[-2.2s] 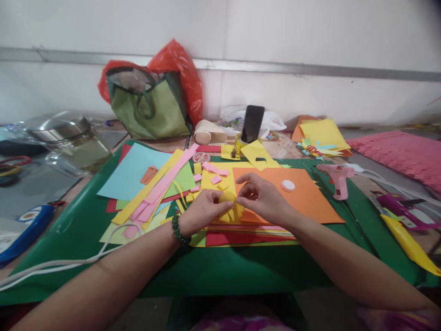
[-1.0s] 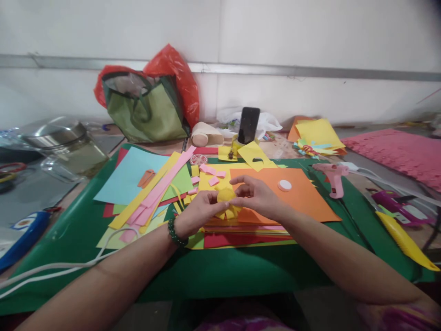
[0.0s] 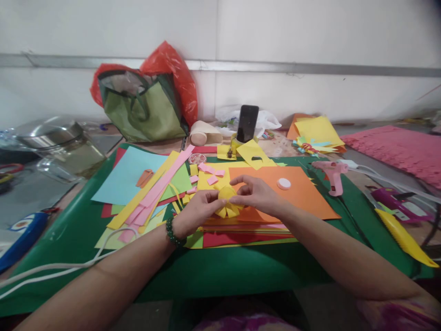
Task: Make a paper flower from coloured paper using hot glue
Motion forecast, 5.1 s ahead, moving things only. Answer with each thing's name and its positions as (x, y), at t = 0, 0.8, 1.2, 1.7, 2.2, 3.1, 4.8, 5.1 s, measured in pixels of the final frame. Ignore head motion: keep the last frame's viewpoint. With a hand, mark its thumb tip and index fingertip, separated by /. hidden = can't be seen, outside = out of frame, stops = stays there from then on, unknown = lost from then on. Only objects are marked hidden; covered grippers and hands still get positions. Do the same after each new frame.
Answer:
pink hot glue gun: (332, 172) (332, 172) (332, 172) (332, 172) (332, 172) (332, 172) (332, 172) (325, 182)
right hand: (228, 199)/(230, 187) (229, 200)/(230, 191) (229, 195)/(230, 185) (231, 198)/(234, 184) (233, 200)/(232, 185) (230, 201)/(230, 191) (335, 184)/(345, 194) unknown

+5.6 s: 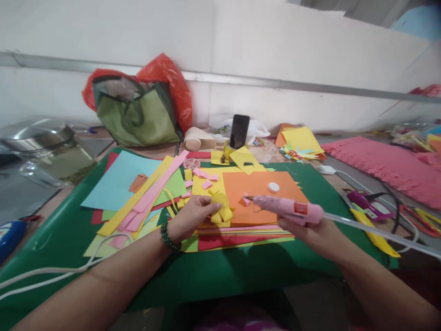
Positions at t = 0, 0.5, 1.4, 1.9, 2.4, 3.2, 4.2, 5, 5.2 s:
yellow paper flower: (220, 206) (221, 210) (221, 210) (218, 202) (211, 192) (209, 189) (210, 192) (220, 203) (220, 203)
pink hot glue gun: (289, 209) (279, 213) (266, 217) (321, 163) (302, 172) stops
folded yellow paper petal: hidden hidden hidden hidden hidden (222, 194) (240, 180) (228, 197) (227, 199)
left hand: (228, 206)/(218, 215) (228, 208)/(219, 219) (229, 210)/(219, 218) (228, 201)/(219, 209) (220, 189)/(212, 196) (216, 188)/(209, 191) (216, 185)/(212, 191) (230, 202)/(214, 212) (229, 201)/(212, 213)

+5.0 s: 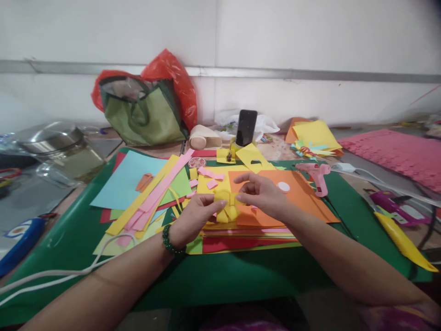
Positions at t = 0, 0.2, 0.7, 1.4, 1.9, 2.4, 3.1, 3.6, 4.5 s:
yellow paper flower: (225, 205) (225, 205) (225, 204) (225, 203) (226, 203) (224, 203) (226, 203) (223, 198) (174, 168)
left hand: (235, 204)/(218, 214) (234, 203)/(216, 215) (236, 200)/(213, 214) (236, 199)/(221, 214) (235, 199)/(218, 214) (235, 204)/(230, 194) (236, 206)/(227, 185) (230, 202)/(225, 179) (181, 172)/(178, 161)
right hand: (236, 196)/(235, 185) (236, 198)/(235, 186) (236, 197)/(236, 186) (235, 195)/(237, 185) (234, 196)/(237, 187) (231, 196)/(233, 187) (230, 200)/(232, 189) (241, 181)/(229, 193) (255, 163)/(251, 161)

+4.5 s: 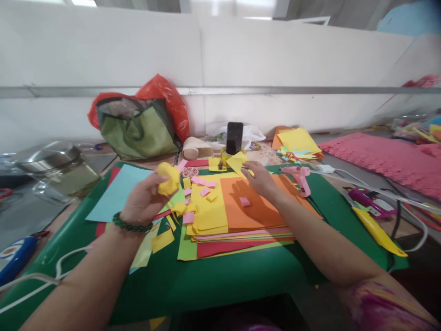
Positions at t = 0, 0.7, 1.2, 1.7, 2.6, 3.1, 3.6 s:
yellow paper flower: (167, 178) (217, 215) (221, 218) (220, 221) (223, 224) stops
pink hot glue gun: (298, 177) (298, 177) (309, 170) (320, 164) (247, 210) (247, 208) hidden
left hand: (174, 182)/(172, 173) (225, 216)/(222, 216) (225, 218)/(223, 207) (211, 220)/(222, 220) (217, 230)/(223, 233) stops
right hand: (243, 170)/(240, 169) (230, 193)/(228, 181) unknown

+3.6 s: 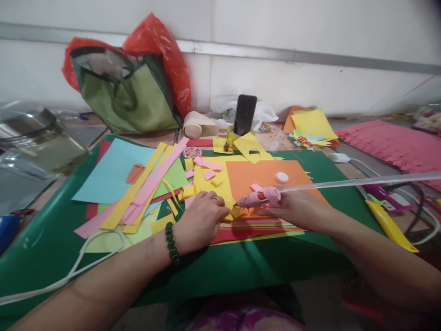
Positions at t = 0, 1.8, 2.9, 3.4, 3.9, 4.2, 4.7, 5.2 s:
yellow paper flower: (228, 211) (226, 204) (200, 175) (204, 181) (213, 191) (217, 197) (220, 200) (221, 202)
folded yellow paper petal: (216, 181) hidden hidden (220, 173) (251, 173) (232, 188) (230, 190) (229, 191)
left hand: (222, 217)/(227, 221) (219, 204)/(221, 196) (209, 174)/(206, 173) (210, 179)/(207, 178) (219, 186)/(203, 193) (224, 194)/(213, 199) (227, 196)/(219, 200) (227, 199)/(216, 202)

